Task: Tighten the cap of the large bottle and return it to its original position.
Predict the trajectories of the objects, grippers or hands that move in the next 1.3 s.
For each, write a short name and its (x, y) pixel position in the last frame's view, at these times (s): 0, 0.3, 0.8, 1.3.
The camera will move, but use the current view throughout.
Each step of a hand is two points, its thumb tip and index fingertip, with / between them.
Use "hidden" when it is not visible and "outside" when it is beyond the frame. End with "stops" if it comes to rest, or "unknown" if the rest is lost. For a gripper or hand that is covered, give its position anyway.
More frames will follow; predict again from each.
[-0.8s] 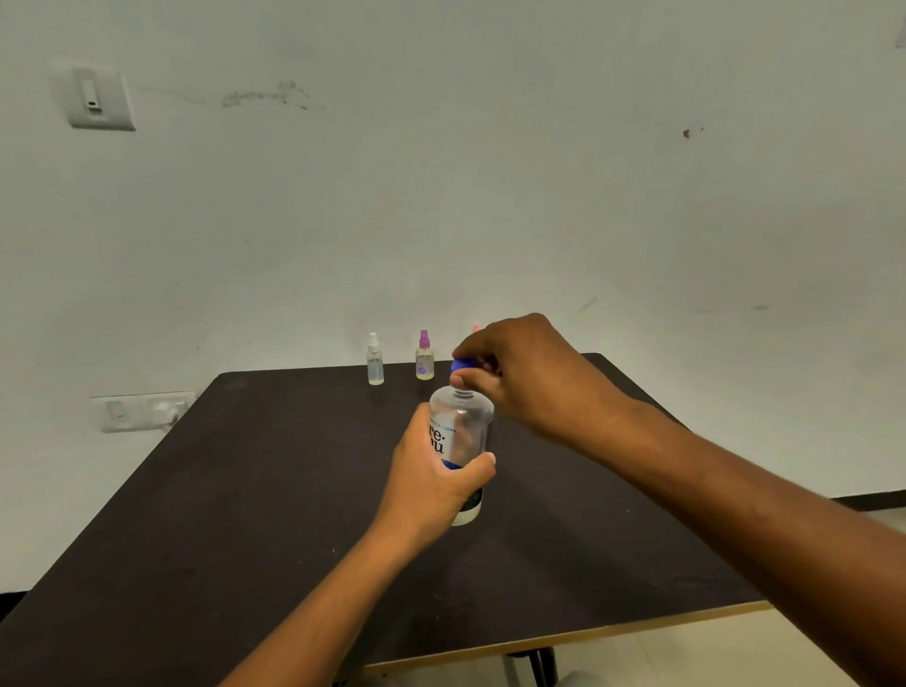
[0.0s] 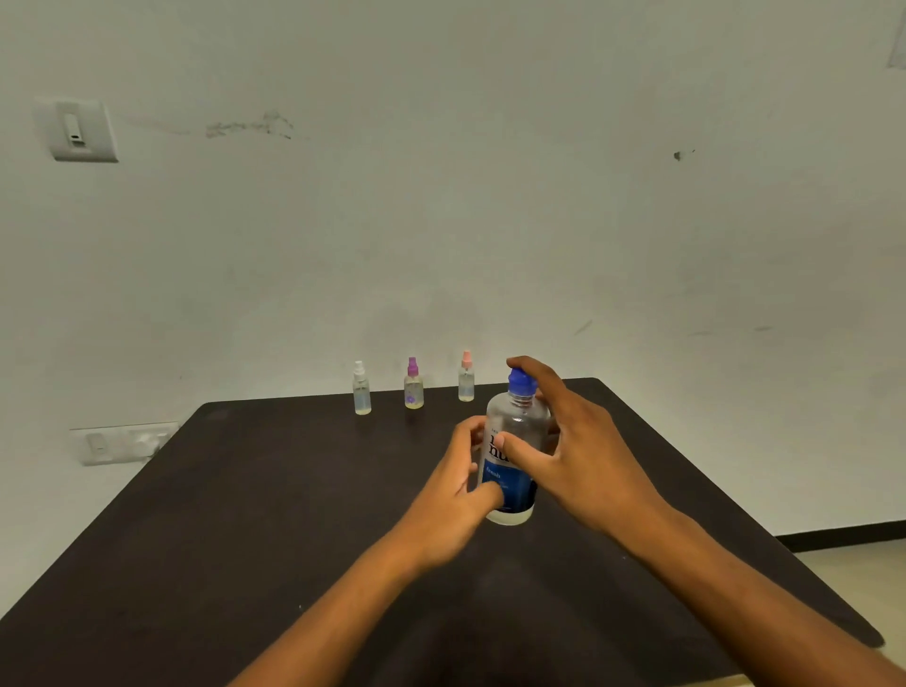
large clear bottle with blue cap and label: (514, 450) (531, 425) (523, 376) (512, 363)
left hand: (502, 487)/(502, 422) (455, 439)/(444, 393) (432, 399)/(415, 367) (438, 397)/(424, 366)
right hand: (495, 438)/(511, 354) (518, 413)/(531, 347) (513, 368)/(523, 326) (503, 357)/(514, 323)

